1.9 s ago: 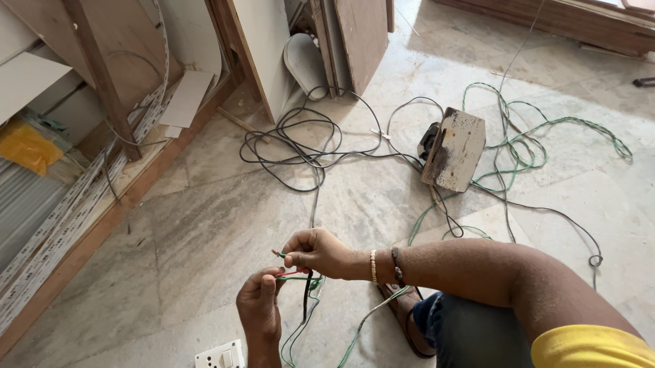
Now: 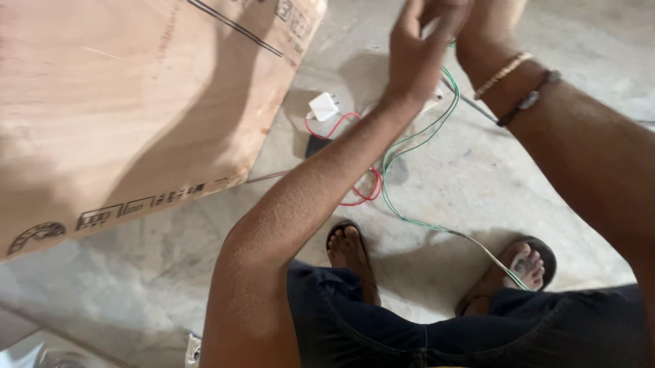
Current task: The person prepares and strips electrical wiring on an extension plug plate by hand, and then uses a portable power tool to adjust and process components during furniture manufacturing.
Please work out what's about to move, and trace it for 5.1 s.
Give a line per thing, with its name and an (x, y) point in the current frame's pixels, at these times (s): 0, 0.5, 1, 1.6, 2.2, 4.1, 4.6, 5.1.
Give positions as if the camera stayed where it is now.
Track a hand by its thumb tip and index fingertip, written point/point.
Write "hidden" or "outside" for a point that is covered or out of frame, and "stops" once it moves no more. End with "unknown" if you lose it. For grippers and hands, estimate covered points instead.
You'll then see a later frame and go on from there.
green electrical wire: (394, 158) (401, 174) (390, 167) (390, 157) (390, 164) (407, 173) (410, 171) (415, 168)
black power cable: (476, 105) (637, 117) (615, 125) (503, 130) (502, 135) (483, 181) (480, 184) (474, 183)
left hand: (459, 3)/(459, 7) (473, 23)/(475, 30) (429, 38)/(434, 40) (419, 33)/(417, 7) (439, 67)/(435, 62) (414, 91)/(409, 87) (405, 98)/(405, 93) (397, 103)/(398, 96)

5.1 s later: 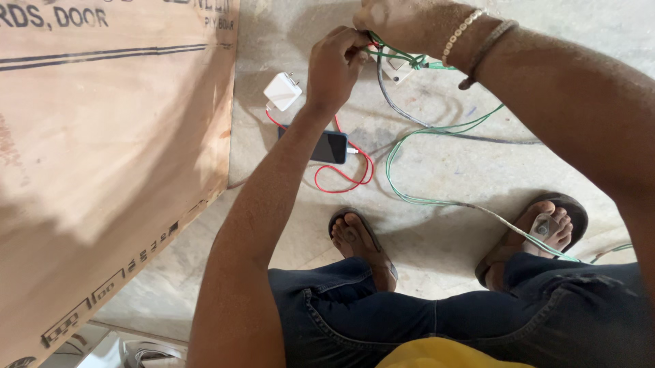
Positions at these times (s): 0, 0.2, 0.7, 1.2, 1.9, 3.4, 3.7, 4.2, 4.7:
green electrical wire: (399, 143) (397, 148) (398, 152) (398, 151) (389, 157) (575, 253) stops
black power cable: (476, 138) (479, 140) (482, 148) outside stops
left hand: (366, 51)/(366, 42) (373, 47)/(370, 44) (391, 58)/(386, 51) (384, 64)/(362, 11) (393, 62)/(375, 15) (474, 214)/(475, 191) (504, 185)/(501, 164) (500, 220)/(501, 198) (484, 226)/(487, 203)
right hand: (361, 22)/(370, 17) (368, 39)/(367, 26) (368, 34)/(347, 30) (376, 19)/(373, 2) (381, 44)/(386, 39) outside outside outside (609, 227)/(651, 243)

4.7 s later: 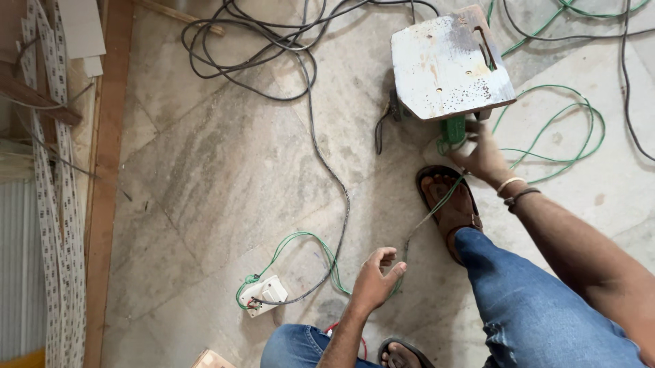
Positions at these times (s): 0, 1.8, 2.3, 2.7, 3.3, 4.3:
green circular saw with wooden base plate: (451, 74) (443, 112) (451, 73) (445, 81) outside hidden
left hand: (404, 265)/(394, 250) (294, 270)/(283, 281) (309, 243)/(293, 246) (400, 255)/(391, 246) outside outside
right hand: (443, 152)/(469, 118) (427, 132)/(449, 97) (429, 140)/(444, 116) (443, 118)/(457, 98) outside unknown

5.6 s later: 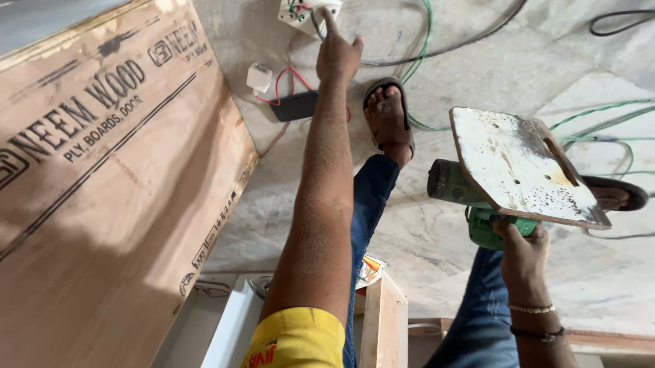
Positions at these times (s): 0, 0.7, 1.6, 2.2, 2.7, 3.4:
green circular saw with wooden base plate: (512, 179) (621, 245) outside outside outside outside
green electrical wire: (573, 123) (573, 123) outside outside outside hidden
left hand: (362, 36)/(317, 4) (545, 353)/(575, 306) outside outside outside outside
right hand: (501, 221)/(504, 213) (541, 262)/(540, 246) outside outside outside outside

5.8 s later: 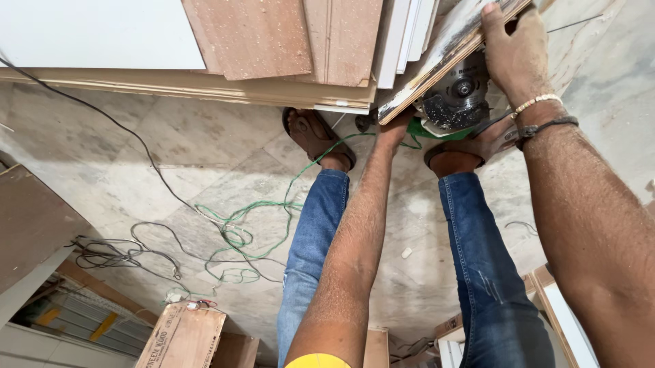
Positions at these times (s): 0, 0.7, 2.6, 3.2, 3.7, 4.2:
green circular saw with wooden base plate: (450, 77) (499, 73) (499, 73) (499, 73) (499, 73) hidden
left hand: (421, 97)/(412, 93) (384, 189)/(382, 184) outside unknown

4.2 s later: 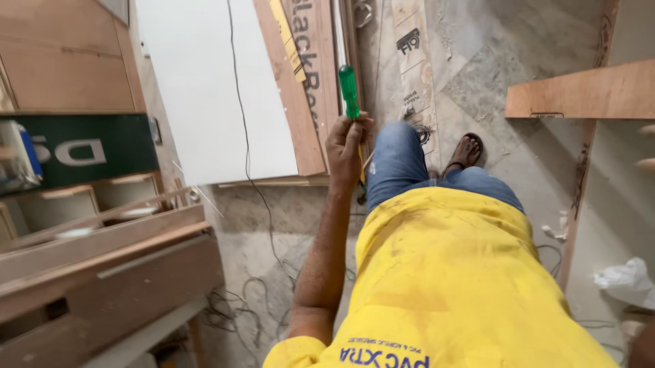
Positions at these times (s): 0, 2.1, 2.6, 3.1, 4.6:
green-handled screwdriver: (353, 114) (497, 36) (473, 55) (470, 69) hidden
left hand: (357, 123)/(366, 117) (480, 42)/(476, 48) (472, 57)/(471, 65) (447, 64)/(459, 69) unknown

